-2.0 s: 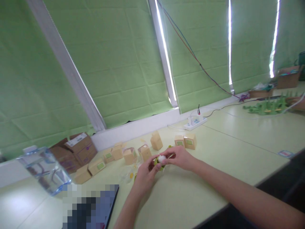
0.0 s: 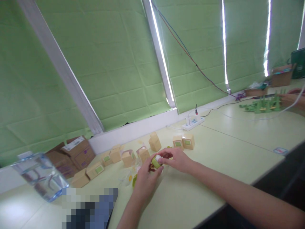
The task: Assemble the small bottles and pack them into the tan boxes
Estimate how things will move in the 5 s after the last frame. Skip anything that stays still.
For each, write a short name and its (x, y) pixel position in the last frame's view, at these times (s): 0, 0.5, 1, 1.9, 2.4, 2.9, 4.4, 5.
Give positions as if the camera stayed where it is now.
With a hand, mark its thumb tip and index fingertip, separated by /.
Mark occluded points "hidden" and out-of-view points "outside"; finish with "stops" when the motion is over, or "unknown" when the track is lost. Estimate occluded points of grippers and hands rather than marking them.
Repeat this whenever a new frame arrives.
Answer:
small clear bottle with yellow decoration: (165, 164) (164, 163) (164, 159) (169, 164) (171, 160) stops
right hand: (160, 159)/(157, 156) (164, 169)/(160, 153) (163, 166)/(157, 151) (168, 158)/(163, 159) (160, 162)/(161, 159) (160, 164)/(163, 166) (161, 163)/(159, 159) (163, 164)/(159, 162)

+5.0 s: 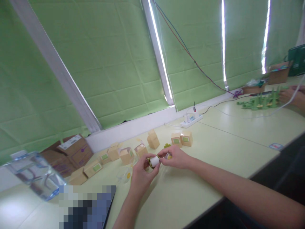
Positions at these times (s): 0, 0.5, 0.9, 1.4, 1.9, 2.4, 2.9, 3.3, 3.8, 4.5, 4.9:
green cap with white cylinder: (154, 162) (154, 163) (154, 161) (154, 163) (151, 160) (148, 158) (153, 157) (153, 156) (148, 154) (155, 160) (155, 160)
left hand: (159, 165)/(156, 158) (159, 166)/(155, 160) (158, 165)/(156, 158) (157, 168)/(156, 160) (156, 164)/(152, 156) (153, 160)/(149, 151) (156, 163)/(152, 150) (155, 161)/(151, 149) (149, 155)/(145, 149) (159, 166)/(154, 152) (158, 166)/(154, 153)
right hand: (161, 161)/(157, 159) (162, 162)/(155, 160) (161, 161)/(155, 158) (160, 164)/(154, 162) (162, 165)/(156, 164) (156, 165)/(151, 153) (158, 164)/(153, 150) (157, 163)/(154, 150) (157, 178)/(154, 159) (159, 165)/(154, 157) (160, 166)/(157, 157)

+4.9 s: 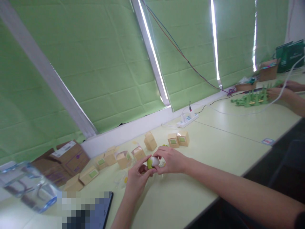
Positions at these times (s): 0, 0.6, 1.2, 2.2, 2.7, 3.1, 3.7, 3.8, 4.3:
left hand: (155, 169)/(151, 156) (153, 166)/(150, 155) (156, 171)/(153, 159) (152, 167)/(148, 155) (152, 167)/(149, 156) (150, 163)/(150, 156) stops
right hand: (157, 169)/(154, 160) (154, 165)/(150, 158) (157, 166)/(153, 161) (154, 160)/(150, 155) (152, 166)/(148, 157) (152, 166)/(148, 158) (154, 167)/(149, 161) (154, 167)/(149, 162) (153, 167)/(149, 159)

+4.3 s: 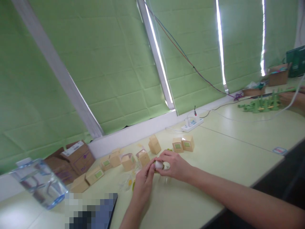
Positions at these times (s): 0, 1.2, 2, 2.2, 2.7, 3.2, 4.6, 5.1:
right hand: (158, 170)/(154, 162) (159, 171)/(154, 161) (157, 170)/(153, 161) (158, 169)/(154, 160) (160, 170)/(156, 164) (158, 171)/(153, 164) (156, 172)/(152, 161) (164, 159)/(163, 157)

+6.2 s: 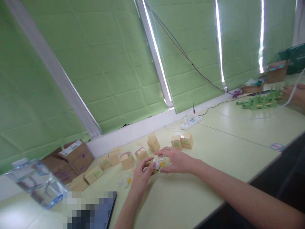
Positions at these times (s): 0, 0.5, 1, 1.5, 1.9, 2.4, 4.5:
green cap with white cylinder: (154, 165) (154, 168) (156, 170) (157, 170) (159, 166) (165, 167) (160, 171)
small clear bottle with yellow decoration: (163, 162) (163, 163) (162, 166) (162, 166) (165, 164) (162, 169) (158, 176)
left hand: (155, 162)/(154, 159) (152, 160)/(155, 162) (155, 163)/(158, 163) (156, 164)/(156, 161) (158, 166)/(154, 156) (161, 166)/(161, 161) (164, 179)/(161, 163)
right hand: (162, 173)/(155, 156) (161, 173)/(156, 159) (162, 173)/(156, 162) (161, 177)/(155, 163) (161, 176)/(156, 161) (161, 180)/(162, 165) (159, 163)/(157, 162)

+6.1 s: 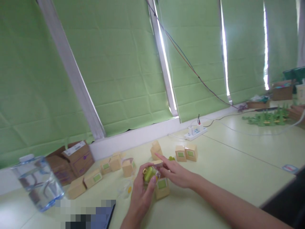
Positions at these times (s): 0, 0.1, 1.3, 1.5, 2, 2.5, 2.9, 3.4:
green cap with white cylinder: (149, 174) (150, 174) (153, 173) (156, 172) (157, 172) (156, 172) (140, 177) (145, 185)
small clear bottle with yellow decoration: (152, 179) (152, 179) (148, 182) (150, 180) (150, 179) (147, 179) (144, 182) hidden
left hand: (154, 177)/(152, 167) (154, 176)/(153, 166) (156, 178)/(154, 167) (158, 178)/(156, 167) (159, 177)/(157, 167) (158, 177)/(154, 168) (145, 171)/(145, 169) (155, 177)/(157, 183)

